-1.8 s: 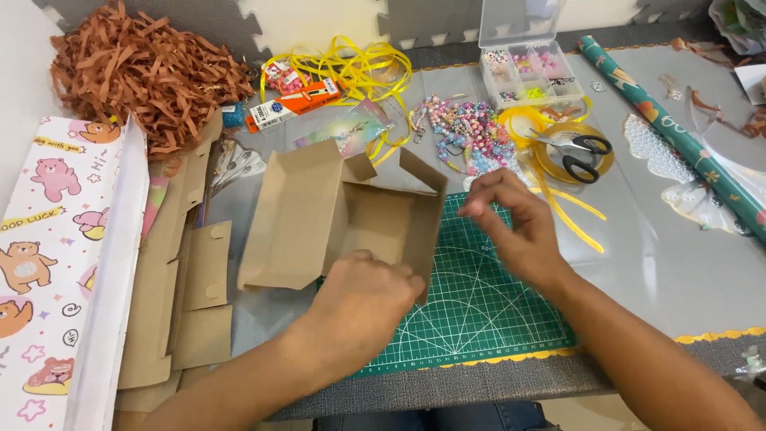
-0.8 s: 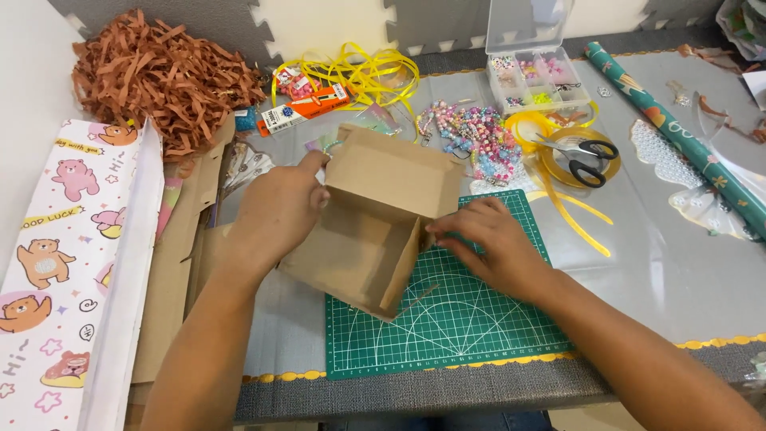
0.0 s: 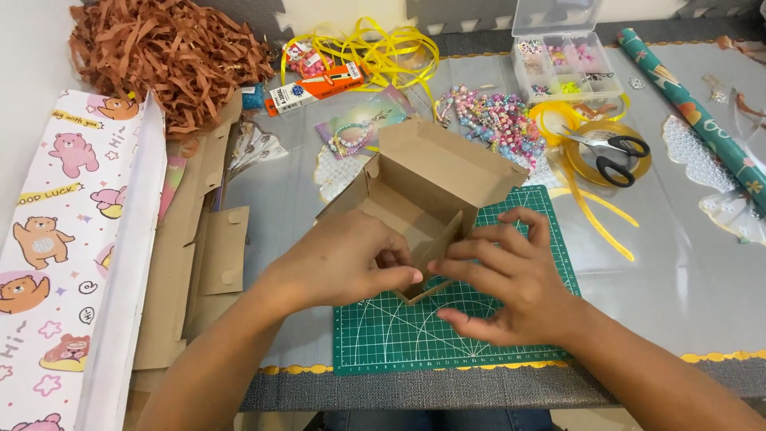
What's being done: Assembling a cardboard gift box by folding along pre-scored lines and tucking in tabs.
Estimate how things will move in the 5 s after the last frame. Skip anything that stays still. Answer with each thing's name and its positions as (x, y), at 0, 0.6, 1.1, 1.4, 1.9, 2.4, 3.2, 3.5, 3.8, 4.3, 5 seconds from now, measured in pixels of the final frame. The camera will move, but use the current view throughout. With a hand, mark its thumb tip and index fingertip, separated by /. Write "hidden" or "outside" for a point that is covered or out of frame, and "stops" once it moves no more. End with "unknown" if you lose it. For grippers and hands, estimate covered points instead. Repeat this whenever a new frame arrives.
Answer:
brown cardboard gift box: (419, 206) (422, 204) (421, 203) (421, 197) (433, 181) (432, 182) (429, 192) (425, 190) (438, 193) (437, 203) (435, 205)
left hand: (411, 278)/(409, 274) (406, 273)/(402, 279) (412, 259)/(410, 264) (443, 317)/(426, 265) (367, 268)/(371, 263) (391, 235)/(393, 231) (363, 254)/(370, 249) (424, 259)/(430, 224) (386, 272)/(400, 278) (394, 286)/(408, 216) (351, 262)/(376, 227)
right hand: (432, 309)/(434, 272) (431, 288)/(433, 294) (440, 276)/(429, 268) (440, 257)/(442, 245) (461, 233)/(454, 239) (444, 247)/(432, 251) (451, 258)/(453, 220) (460, 238)/(457, 235) (458, 232)/(459, 233) (448, 239)/(447, 220) outside

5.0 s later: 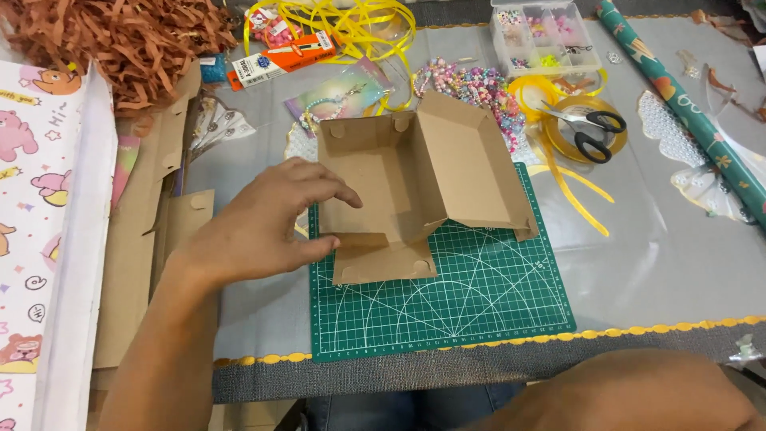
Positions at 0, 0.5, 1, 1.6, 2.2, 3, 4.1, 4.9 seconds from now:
brown cardboard gift box: (419, 186) (420, 178) (414, 161) (411, 161) (419, 166) (410, 167) (422, 160) (402, 169)
left hand: (331, 245)/(357, 208) (338, 231)/(337, 233) (364, 229)/(364, 235) (366, 235)/(362, 234) (374, 268)/(366, 239) (350, 229)/(342, 232) (415, 215)/(422, 217) (408, 206)/(415, 212)
right hand: outside (373, 246)/(360, 247) (380, 231)/(378, 242) (383, 236)/(384, 249) (377, 220)/(389, 238) (410, 236)/(429, 212) (429, 217)/(425, 218) (431, 225)/(435, 238)

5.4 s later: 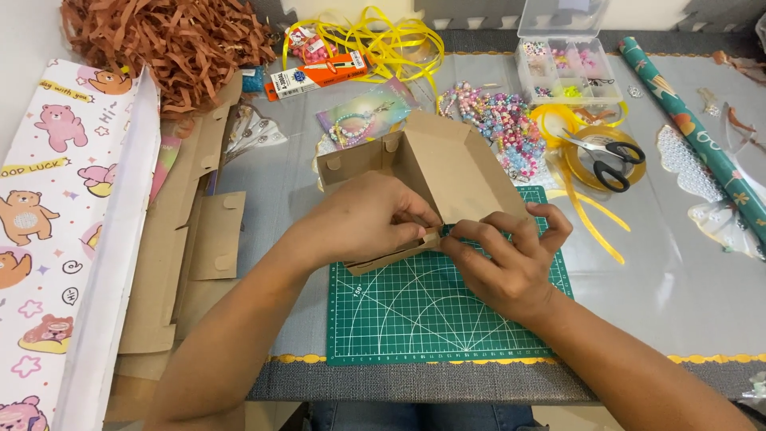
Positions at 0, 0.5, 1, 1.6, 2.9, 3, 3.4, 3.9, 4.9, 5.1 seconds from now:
brown cardboard gift box: (419, 188) (425, 192) (425, 183) (419, 179) (414, 219) (417, 211) (417, 197) (412, 211) (404, 222) (410, 216)
left hand: (420, 228)/(436, 227) (430, 226)/(442, 226) (426, 249)/(434, 232) (429, 236)/(429, 240) (338, 96)/(353, 62) (309, 103)/(305, 80) (318, 141)/(317, 94) (354, 173)/(338, 125) (350, 223)/(371, 201) (333, 199)/(374, 197)
right hand: (447, 229)/(446, 242) (452, 226)/(451, 236) (449, 221)/(456, 244) (455, 220)/(449, 220) (481, 176)/(477, 155) (481, 163)/(478, 137) (462, 138)/(457, 114) (452, 174)/(498, 144) (365, 229)/(366, 226) (375, 220)/(371, 214)

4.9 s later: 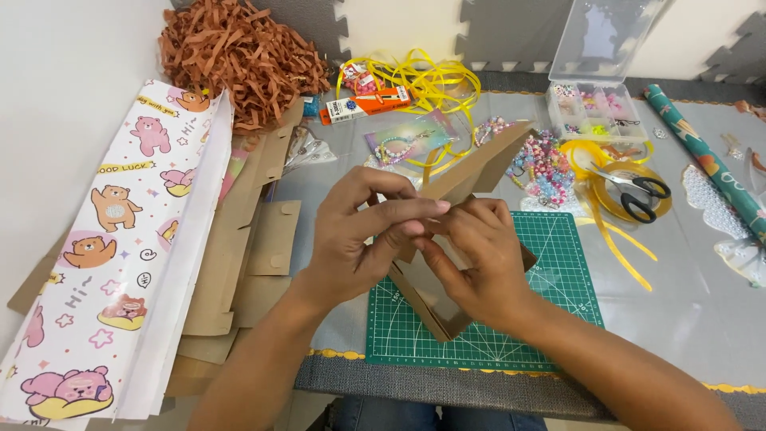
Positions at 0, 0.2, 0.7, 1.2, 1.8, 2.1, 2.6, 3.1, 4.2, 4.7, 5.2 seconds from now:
brown cardboard gift box: (461, 227) (466, 223) (473, 213) (480, 201) (495, 199) (499, 196) (500, 193) (500, 193) (499, 194) (498, 191) (498, 187)
left hand: (421, 221)/(440, 205) (406, 202)/(441, 203) (397, 205)/(425, 211) (414, 223)/(413, 235) (424, 219)/(425, 227) (434, 223)/(435, 221) (433, 225)/(432, 222) (432, 231)/(430, 234) (424, 226)/(431, 223) (423, 229)/(432, 237) (422, 235)/(432, 220)
right hand: (420, 235)/(422, 231) (430, 227)/(427, 221) (428, 239)/(421, 239) (436, 247)/(445, 239) (438, 230)/(438, 237) (436, 233)/(441, 239) (444, 237)/(446, 249) (442, 235)/(442, 252) (440, 241)/(447, 261) (441, 238)/(447, 258) (434, 229)/(435, 228)

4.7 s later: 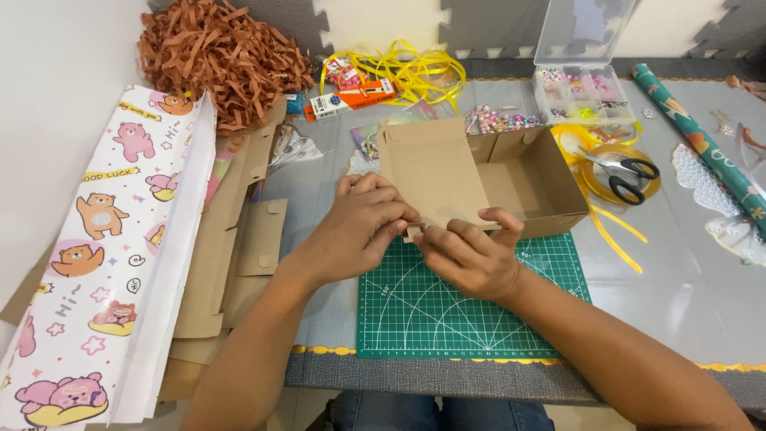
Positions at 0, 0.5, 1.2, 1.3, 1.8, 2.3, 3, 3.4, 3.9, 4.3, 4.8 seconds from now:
brown cardboard gift box: (479, 180) (478, 176) (478, 181) (484, 185) (468, 220) (468, 190) (474, 207) (464, 202) (458, 194) (439, 175) (402, 181)
left hand: (406, 222)/(416, 230) (406, 228)/(415, 212) (413, 226)/(401, 216) (401, 212)/(382, 163) (375, 197)/(389, 147) (425, 125)/(496, 87) (496, 153)/(515, 157) (489, 117)/(503, 180) (496, 168)/(487, 170) (484, 167)/(476, 165) (471, 176)/(462, 174)
right hand: (423, 230)/(431, 250) (415, 222)/(417, 221) (416, 224)/(420, 228) (417, 227)/(422, 233) (483, 183)/(495, 164) (512, 149)/(512, 119) (511, 164)/(534, 160) (510, 165)/(527, 157) (515, 169)/(513, 161) (504, 162)/(506, 158) (485, 176)/(483, 172)

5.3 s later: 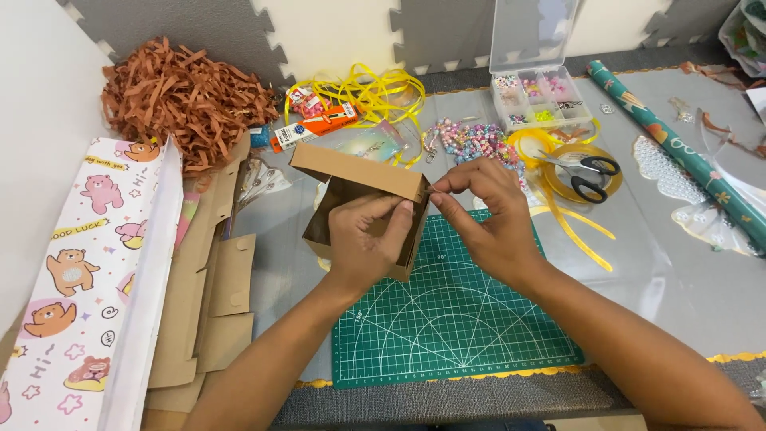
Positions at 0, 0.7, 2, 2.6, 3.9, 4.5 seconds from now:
brown cardboard gift box: (363, 210) (364, 212) (369, 202) (371, 201) (373, 208) (385, 199)
left hand: (412, 198)/(420, 209) (414, 208)/(414, 205) (427, 207)/(422, 203) (405, 198)/(413, 198) (429, 207)/(425, 228) (333, 230)/(303, 108)
right hand: (437, 192)/(434, 190) (437, 196)/(437, 195) (439, 198)/(441, 200) (434, 196)/(430, 192) (422, 216)/(423, 187) (433, 202)/(438, 166)

